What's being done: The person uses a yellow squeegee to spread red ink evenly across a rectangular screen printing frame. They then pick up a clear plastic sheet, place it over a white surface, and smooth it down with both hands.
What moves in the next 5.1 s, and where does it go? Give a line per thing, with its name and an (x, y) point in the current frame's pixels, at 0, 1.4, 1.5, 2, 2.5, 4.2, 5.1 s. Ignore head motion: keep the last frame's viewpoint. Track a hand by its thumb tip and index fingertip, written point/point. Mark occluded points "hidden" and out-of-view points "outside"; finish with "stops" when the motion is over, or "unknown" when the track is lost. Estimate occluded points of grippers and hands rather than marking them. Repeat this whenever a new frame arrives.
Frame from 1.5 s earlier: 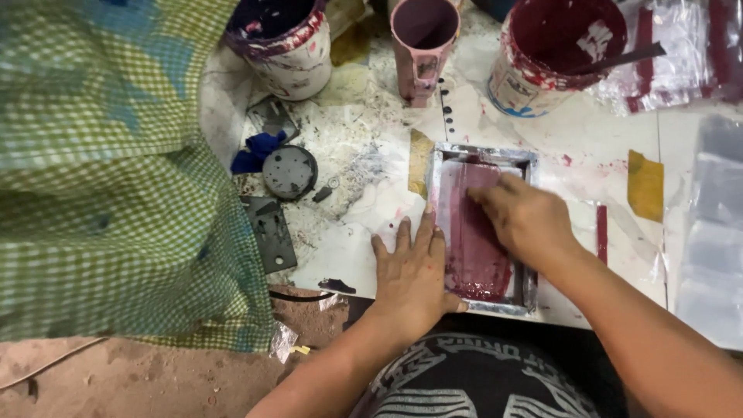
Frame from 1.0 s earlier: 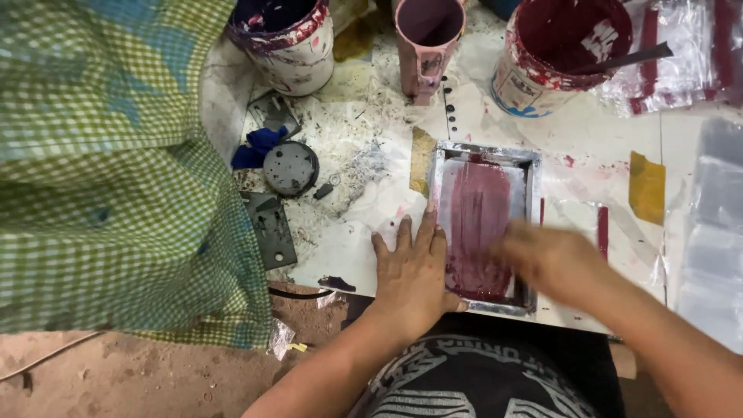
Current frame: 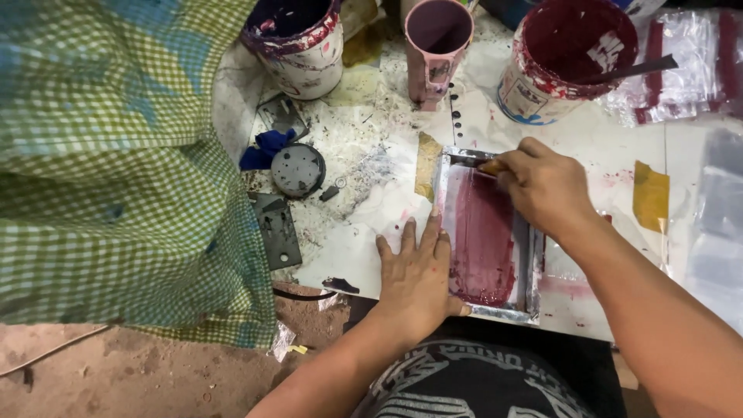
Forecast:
yellow squeegee: (491, 167) (490, 171) (494, 179) (493, 216) (491, 300) (483, 178) (482, 298)
left hand: (466, 312)/(442, 239) (467, 312)/(442, 237) (468, 311)/(442, 238) (469, 309)/(442, 234) (469, 309)/(443, 236) (467, 312)/(441, 238) (466, 296)/(443, 233)
right hand: (497, 171)/(496, 164) (494, 182)/(492, 174) (498, 182)/(499, 173) (503, 220)/(502, 209) (513, 304)/(496, 301) (490, 186)/(491, 177) (492, 320)/(487, 302)

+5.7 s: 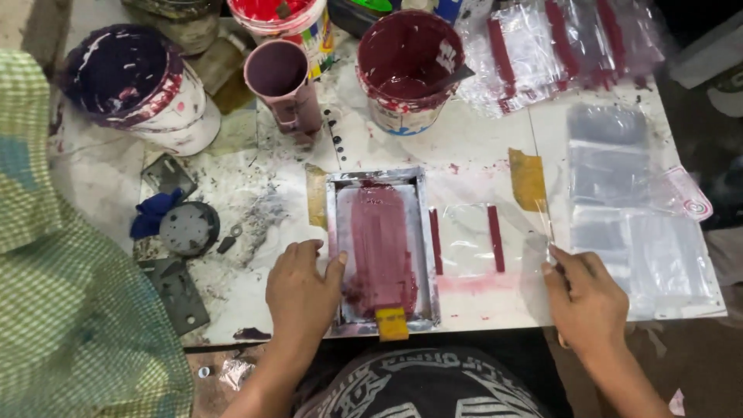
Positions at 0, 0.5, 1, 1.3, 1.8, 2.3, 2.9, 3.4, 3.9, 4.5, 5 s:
screen printing frame: (381, 251) (380, 248) (382, 250) (380, 250) (221, 234) (211, 214) (219, 220) (216, 223) (210, 226) stops
plastic sheet with three red stripes: (462, 240) (462, 240) (462, 240) (462, 240) (462, 240) (462, 240) (462, 240) (462, 240) (462, 240) (438, 236) (456, 221)
left hand: (339, 256)/(321, 247) (337, 251)/(327, 257) (337, 252)/(327, 266) (328, 250)/(321, 261) (168, 240)/(158, 262) (145, 220)/(140, 225) (153, 222)/(152, 227) (180, 215)/(154, 209) (337, 233)/(332, 217) (347, 221)/(341, 228) (356, 211)/(351, 217)
right hand: (551, 266)/(553, 247) (543, 262)/(546, 253) (543, 259)/(542, 255) (546, 258)/(544, 254) (549, 260)/(550, 254) (558, 261)/(558, 250) (560, 260)/(559, 249) (573, 268)/(576, 256) (562, 230)/(563, 206) (554, 220)/(549, 217) (588, 206)/(586, 205)

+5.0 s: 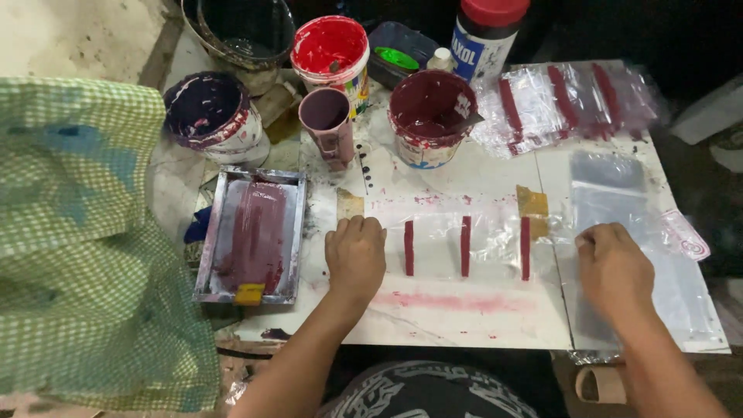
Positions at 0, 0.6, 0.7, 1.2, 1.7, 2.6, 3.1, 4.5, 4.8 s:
plastic sheet with three red stripes: (467, 246) (585, 155) (595, 141) (583, 106) (577, 104) (562, 126) (567, 118) (571, 110) (569, 109)
left hand: (378, 232)/(374, 236) (496, 131)/(502, 142) (517, 116)/(516, 117) (515, 89)/(504, 92) (517, 91)/(494, 79) (496, 203)/(496, 191) (504, 182)/(496, 173) (498, 140)/(499, 147) (498, 137)/(503, 144)
right hand: (589, 242)/(587, 241) (705, 151)/(711, 155) (714, 134)/(722, 141) (690, 88)/(690, 95) (659, 72)/(655, 66) (580, 200)/(579, 183) (671, 127)/(671, 117) (672, 72)/(671, 76) (661, 72)/(661, 74)

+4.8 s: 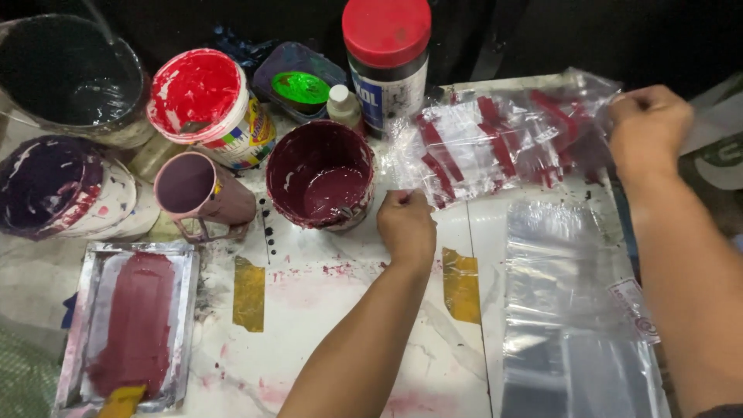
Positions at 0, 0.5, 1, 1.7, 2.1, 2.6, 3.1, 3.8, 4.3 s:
plastic sheet with three red stripes: (504, 150) (489, 165) stops
clear plastic packet with pink label: (604, 366) (604, 366) (604, 366) (604, 366) (604, 366) (604, 366) (604, 366) (585, 372) (583, 365)
left hand: (416, 192)/(422, 198) (417, 234)/(404, 211) (393, 347)/(397, 323) (426, 398)/(430, 373) (550, 330)/(551, 290) (558, 306)/(539, 290) (514, 301)/(487, 270) (522, 343)/(503, 325) (530, 344)/(524, 338)
right hand: (620, 98)/(620, 100) (640, 144)/(662, 113) (564, 399)/(576, 372) (532, 412)/(545, 391) (524, 414)/(529, 398) (540, 412)/(536, 404) (609, 407)/(657, 389) (599, 404)/(627, 391) (599, 402)/(625, 393)

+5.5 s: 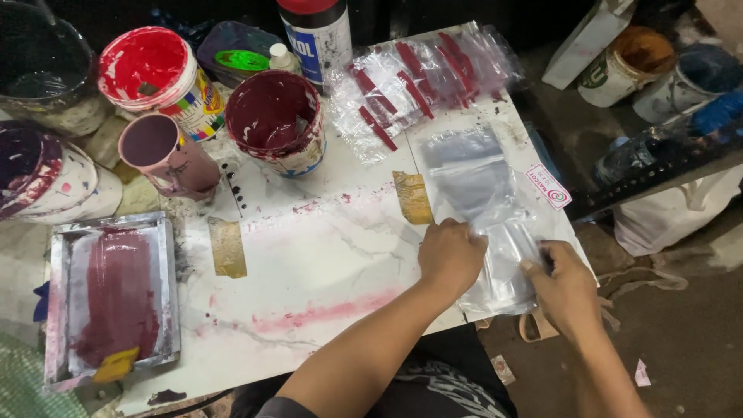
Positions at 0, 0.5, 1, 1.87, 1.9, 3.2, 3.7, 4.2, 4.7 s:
clear plastic sheet: (485, 244) (487, 242) (488, 238) (489, 241) (489, 239) (492, 233) (490, 235) (506, 241) (499, 244)
clear plastic packet with pink label: (513, 244) (514, 242) (517, 241) (563, 211) (569, 209) (528, 241) (566, 232) (542, 168) (511, 203)
left hand: (478, 238)/(468, 237) (466, 235)/(468, 228) (486, 239)/(451, 222) (482, 251)/(452, 228) (482, 251)/(453, 228) (484, 215)/(451, 203) (471, 239)/(440, 218) (485, 255)/(461, 224) (478, 246)/(464, 236)
right hand: (527, 263)/(537, 250) (542, 250)/(545, 246) (538, 244)/(535, 245) (572, 236)/(577, 243) (575, 237)/(581, 240) (538, 280)/(540, 269) (573, 240)/(594, 237) (586, 165)/(618, 152) (545, 225)/(547, 207)

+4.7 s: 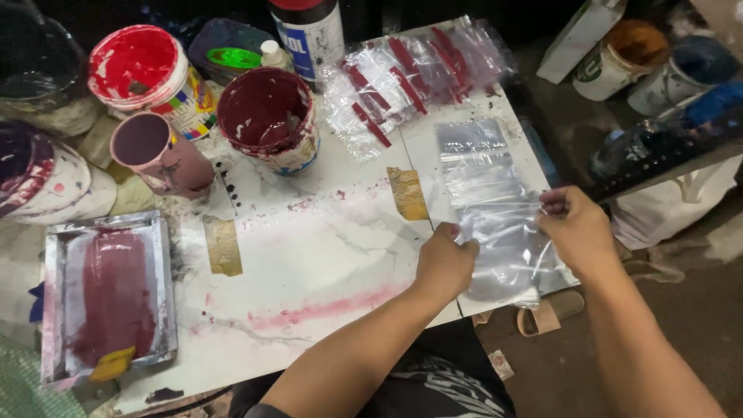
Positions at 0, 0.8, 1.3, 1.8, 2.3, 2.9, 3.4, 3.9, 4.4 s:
clear plastic sheet: (493, 238) (498, 225) (504, 225) (496, 225) (462, 220) (324, 212) (317, 222) (323, 239) (336, 228)
clear plastic packet with pink label: (505, 197) (509, 201) (516, 237) (508, 256) (501, 254) (476, 225) (494, 210) (472, 227) (485, 227)
left hand: (472, 241)/(459, 231) (507, 257)/(518, 227) (487, 223)/(482, 231) (473, 216)/(478, 222) (439, 189)/(443, 191) (276, 173)/(284, 178) (260, 184)/(272, 189) (257, 203)/(262, 215) (278, 220)/(285, 219)
right hand: (539, 219)/(542, 201) (537, 198)/(541, 191) (546, 204)/(533, 198) (517, 233)/(531, 211) (482, 200)/(489, 196) (483, 212)/(483, 197) (527, 189)/(535, 189) (476, 216)/(482, 185) (378, 249)/(384, 192)

